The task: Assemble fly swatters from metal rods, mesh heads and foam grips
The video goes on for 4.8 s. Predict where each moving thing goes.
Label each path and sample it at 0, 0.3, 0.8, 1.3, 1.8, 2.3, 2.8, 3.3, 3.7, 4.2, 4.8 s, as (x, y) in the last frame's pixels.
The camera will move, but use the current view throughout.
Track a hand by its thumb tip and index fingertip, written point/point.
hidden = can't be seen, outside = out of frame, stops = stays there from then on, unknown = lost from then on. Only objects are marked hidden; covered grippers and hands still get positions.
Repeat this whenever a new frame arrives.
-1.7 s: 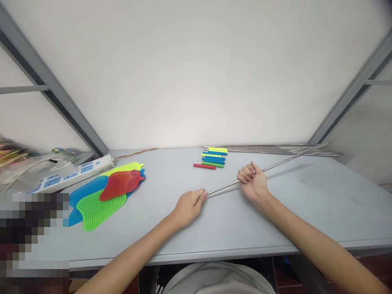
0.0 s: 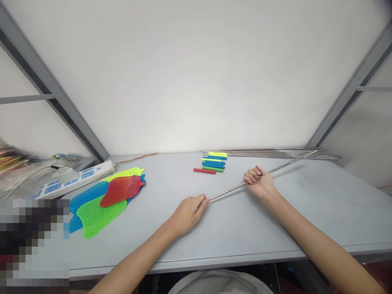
long metal rod: (255, 180) (255, 179) (254, 180) (254, 180) (255, 181) (256, 182) (265, 179) (265, 180) (261, 176) stops
left hand: (208, 200)/(202, 211) (208, 201)/(203, 210) (208, 202)/(202, 211) (209, 203)/(204, 212) (208, 201)/(205, 211) (210, 201)/(206, 212) (219, 193)/(216, 202) (222, 192)/(218, 201) (222, 195)/(219, 203) (221, 195)/(229, 188) (221, 195)/(227, 192)
right hand: (255, 167)/(260, 175) (255, 168)/(260, 176) (254, 169)/(260, 176) (254, 169)/(259, 177) (253, 171)/(258, 180) (250, 172)/(255, 182) (254, 171)/(257, 181) (253, 172)/(258, 181) (252, 170)/(258, 177) (254, 169)/(261, 175) (254, 169)/(261, 175)

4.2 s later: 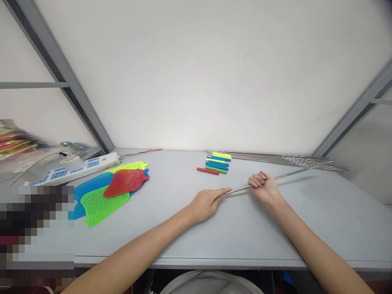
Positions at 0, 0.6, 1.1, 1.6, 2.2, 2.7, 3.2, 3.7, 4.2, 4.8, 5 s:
long metal rod: (268, 180) (268, 180) (268, 180) (270, 181) (270, 183) (270, 182) (267, 188) (269, 189) (272, 187) (270, 185) (269, 185)
left hand: (224, 196)/(233, 190) (224, 196)/(230, 194) (224, 196)/(229, 196) (223, 193)/(225, 198) (221, 192)/(221, 199) (220, 192)/(216, 202) (219, 198)/(214, 208) (221, 200)/(215, 210) (222, 199)/(217, 210) stops
right hand: (259, 173)/(266, 180) (259, 174)/(265, 180) (259, 174)/(266, 180) (261, 175)/(269, 180) (262, 175)/(269, 181) (259, 176)/(267, 181) (259, 180)/(263, 187) (257, 181)/(261, 190) (256, 179)/(258, 189) (258, 177)/(263, 185) (258, 178)/(262, 185)

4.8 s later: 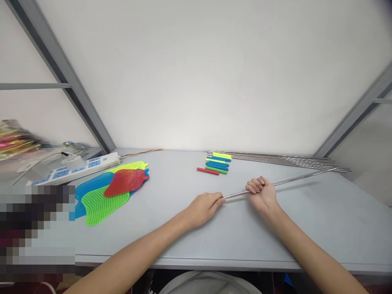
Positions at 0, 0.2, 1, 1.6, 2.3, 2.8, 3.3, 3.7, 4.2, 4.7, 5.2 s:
long metal rod: (271, 185) (270, 186) (269, 188) (265, 188) (265, 185) (267, 184) (265, 185) (264, 185) (265, 186) (264, 186) (262, 187)
right hand: (259, 177)/(263, 185) (258, 178)/(263, 186) (254, 181)/(258, 190) (253, 181)/(258, 188) (258, 177)/(261, 184) (272, 174)/(276, 179) (269, 174)/(274, 179) (271, 173)/(276, 178) (274, 173)/(280, 177) (269, 175)/(276, 179) (270, 173)/(276, 182)

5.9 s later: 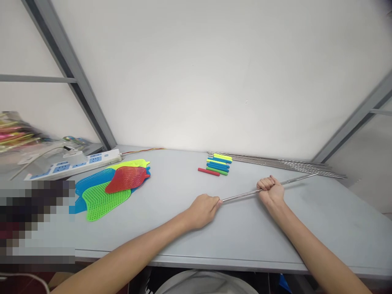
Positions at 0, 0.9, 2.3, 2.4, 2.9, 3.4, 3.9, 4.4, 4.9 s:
right hand: (269, 177)/(274, 186) (267, 176)/(272, 183) (265, 178)/(271, 184) (265, 178)/(271, 184) (264, 178)/(270, 185) (263, 178)/(269, 185) (261, 177)/(267, 184) (260, 175)/(266, 181) (264, 175)/(269, 179)

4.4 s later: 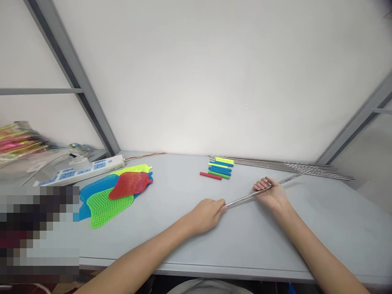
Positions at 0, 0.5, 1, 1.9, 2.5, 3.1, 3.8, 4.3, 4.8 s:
right hand: (264, 178)/(270, 184) (268, 178)/(273, 182) (267, 178)/(272, 183) (270, 180)/(276, 183) (271, 178)/(275, 184) (269, 179)/(273, 185) (262, 183)/(266, 189) (259, 183)/(262, 189) (263, 179)/(267, 184)

